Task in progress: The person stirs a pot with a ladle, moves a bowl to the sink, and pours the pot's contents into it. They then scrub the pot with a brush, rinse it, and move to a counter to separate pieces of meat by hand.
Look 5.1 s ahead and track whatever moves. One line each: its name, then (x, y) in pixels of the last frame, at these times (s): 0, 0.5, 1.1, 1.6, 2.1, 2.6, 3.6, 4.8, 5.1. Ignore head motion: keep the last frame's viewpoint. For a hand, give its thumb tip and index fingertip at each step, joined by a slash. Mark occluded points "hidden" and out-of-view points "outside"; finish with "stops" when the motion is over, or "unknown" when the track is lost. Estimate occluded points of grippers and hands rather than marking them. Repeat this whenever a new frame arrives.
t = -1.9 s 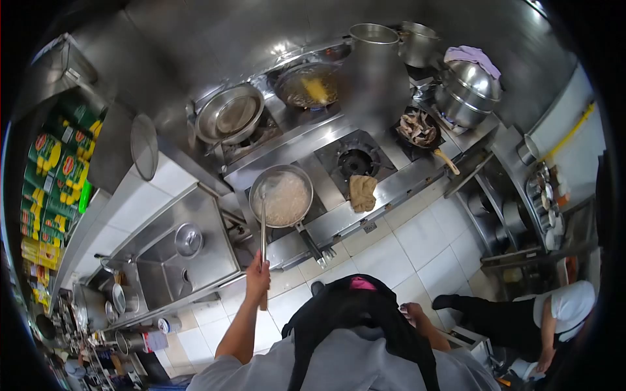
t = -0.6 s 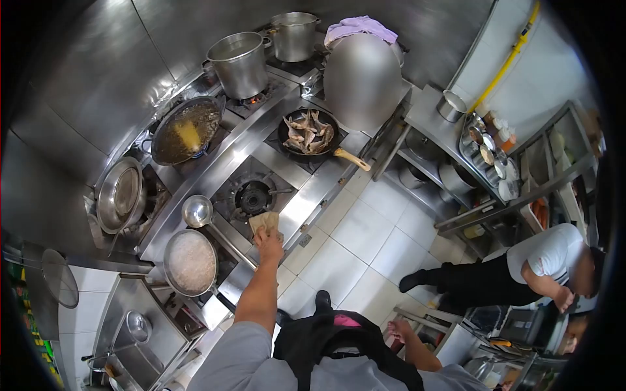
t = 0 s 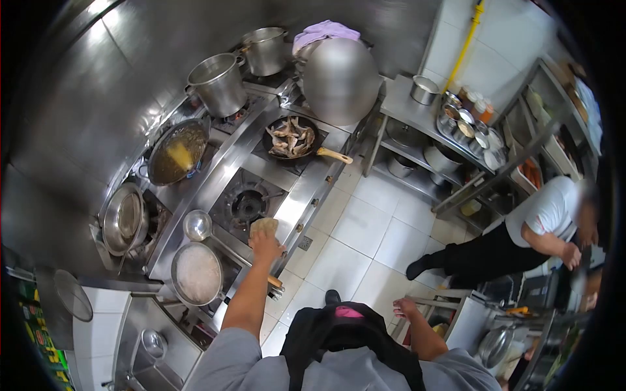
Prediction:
large steel strainer bowl: (495, 345) (495, 345) (495, 345) (505, 340) (452, 341) (249, 370) (157, 389) (163, 369) (165, 368)
left hand: (280, 241)/(270, 230) (325, 306)/(328, 302) (322, 310)/(324, 307) (344, 342)/(344, 339) (379, 368)/(381, 356) outside/(257, 386) outside (163, 378)/(163, 377) (160, 380)/(161, 377)
right hand: (395, 299)/(393, 300) (381, 345)/(379, 347) (489, 357)/(478, 350) (491, 349)/(487, 347) (444, 364)/(431, 366) outside (177, 368)/(171, 358) (228, 377)/(222, 366) (301, 353)/(302, 348)

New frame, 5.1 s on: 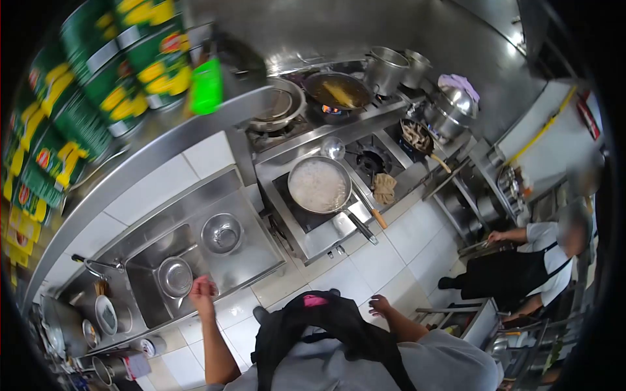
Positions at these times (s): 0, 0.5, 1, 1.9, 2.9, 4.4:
steel ladle with wooden handle: (353, 183) (353, 183) (353, 183) (367, 171) (306, 207) (310, 232)
left hand: (204, 277)/(207, 274) (304, 280)/(305, 276) (311, 280)/(310, 276) (361, 235)/(358, 231) (318, 229)/(307, 224) (320, 238)/(321, 237)
right hand: (369, 300)/(369, 296) (387, 283)/(385, 282) (387, 272)/(385, 272) (391, 213)/(391, 216) (405, 292)/(405, 293) (408, 278)/(406, 282)

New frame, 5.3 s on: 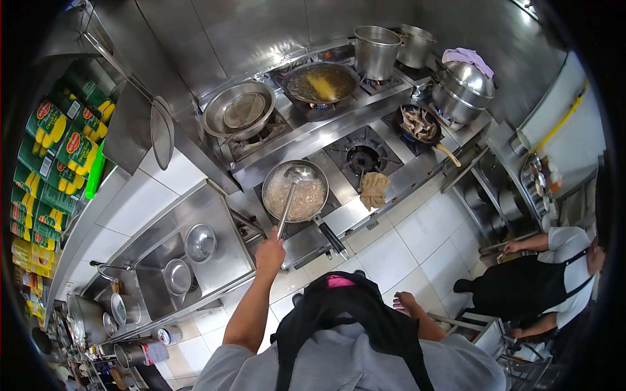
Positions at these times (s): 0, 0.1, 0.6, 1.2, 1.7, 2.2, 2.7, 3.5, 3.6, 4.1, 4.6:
steel ladle with wooden handle: (287, 209) (289, 212) (261, 227) (326, 187) (341, 182) stops
metal pan with black handle: (295, 192) (295, 192) (295, 192) (295, 192) (295, 192) (297, 191) (295, 192) (204, 239) (185, 255) (159, 292) (158, 289)
left hand: (280, 241)/(273, 228) (279, 245)/(274, 231) (253, 264)/(247, 246) (339, 194)/(337, 199) (333, 197)/(329, 193) (331, 234)/(336, 236) (330, 239)/(326, 243) (230, 318)/(225, 320) (210, 330)/(206, 332) (181, 339)/(178, 340) (171, 329)/(169, 331)
right hand: (396, 291)/(394, 294) (397, 290)/(395, 293) (395, 296)/(393, 299) (390, 256)/(386, 258) (372, 219)/(367, 223) (323, 245)/(317, 252) (337, 247)/(331, 256) (382, 264)/(380, 269) (369, 274)/(368, 279) (332, 306)/(333, 309) (319, 309)/(321, 311)

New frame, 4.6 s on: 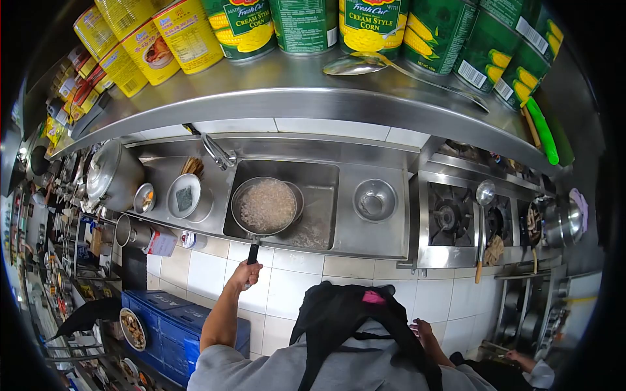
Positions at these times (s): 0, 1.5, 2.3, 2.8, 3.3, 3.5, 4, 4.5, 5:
metal pan with black handle: (265, 206) (265, 188) (275, 199) (282, 201) (260, 203) (259, 203) (260, 207) (258, 208) (282, 201)
left hand: (261, 265)/(255, 264) (259, 257)/(253, 253) (293, 265)/(296, 263) (233, 161)/(233, 156) (245, 180)/(247, 180) (249, 179)/(252, 179) (283, 202)/(281, 201) (263, 176)/(264, 172) (267, 209)/(267, 209)
right hand: (417, 317)/(412, 319) (411, 299)/(407, 300) (273, 254)/(277, 259) (296, 256)/(303, 256) (276, 255)/(283, 251) (274, 256)/(281, 252) (283, 258)/(290, 256) (281, 261)/(288, 257) (296, 254)/(302, 252)

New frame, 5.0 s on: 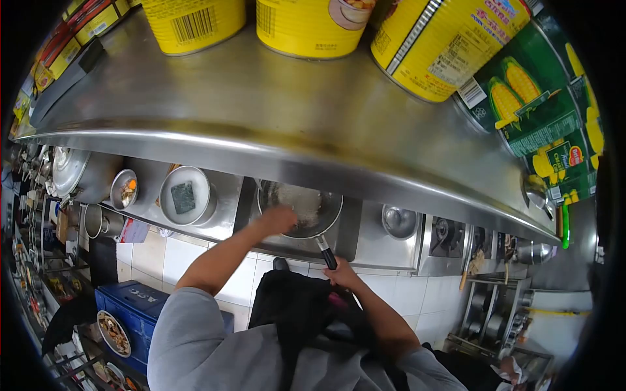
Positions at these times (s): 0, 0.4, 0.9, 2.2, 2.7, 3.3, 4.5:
metal pan with black handle: (300, 205) (308, 206) (303, 206) (315, 206) (313, 194) (309, 202) (355, 224)
left hand: (290, 218)/(289, 217) (294, 187)/(296, 182) (312, 221)/(319, 213) (271, 193)/(276, 191) (260, 186)/(264, 187) (259, 167)/(262, 163) (271, 216)/(266, 216)
right hand: (322, 268)/(327, 265) (326, 272)/(332, 271) (324, 276)/(330, 273) (333, 263)/(338, 254) (349, 266)/(355, 256) (331, 274)/(338, 273) (370, 287)/(375, 286)

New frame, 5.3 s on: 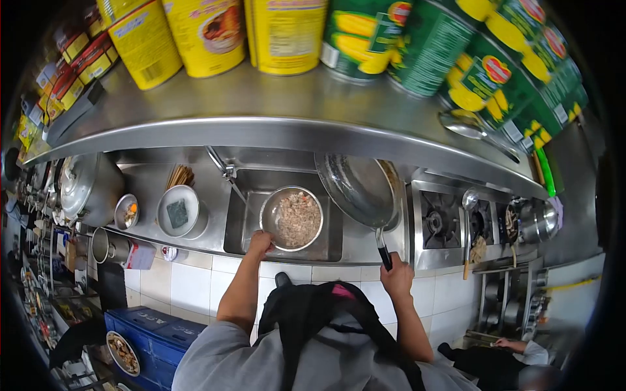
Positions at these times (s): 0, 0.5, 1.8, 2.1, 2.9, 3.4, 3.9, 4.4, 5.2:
metal pan with black handle: (359, 188) (390, 174) (277, 203) (261, 216) (263, 211) (275, 195) (281, 200) (283, 190) (275, 196)
large steel strainer bowl: (291, 218) (337, 202) (358, 198) stops
bamboo scrubbing brush: (180, 177) (180, 177) (180, 177) (175, 184) (253, 203) (281, 235) (252, 223) (276, 234) (264, 225)
left hand: (275, 233)/(273, 234) (319, 217)/(318, 219) (161, 198)/(164, 195) (163, 205)/(161, 201) (250, 218)/(245, 205) (264, 237)/(268, 224) (242, 237)/(246, 224) (269, 250)/(273, 235) (250, 239)/(251, 236)
right hand: (385, 263)/(391, 257) (411, 247)/(416, 241) (318, 262)/(324, 258) (292, 262)/(296, 259) (303, 266)/(307, 263) (313, 258)/(318, 256) (326, 252)/(327, 247) (324, 251)/(326, 243) (315, 254)/(318, 247)

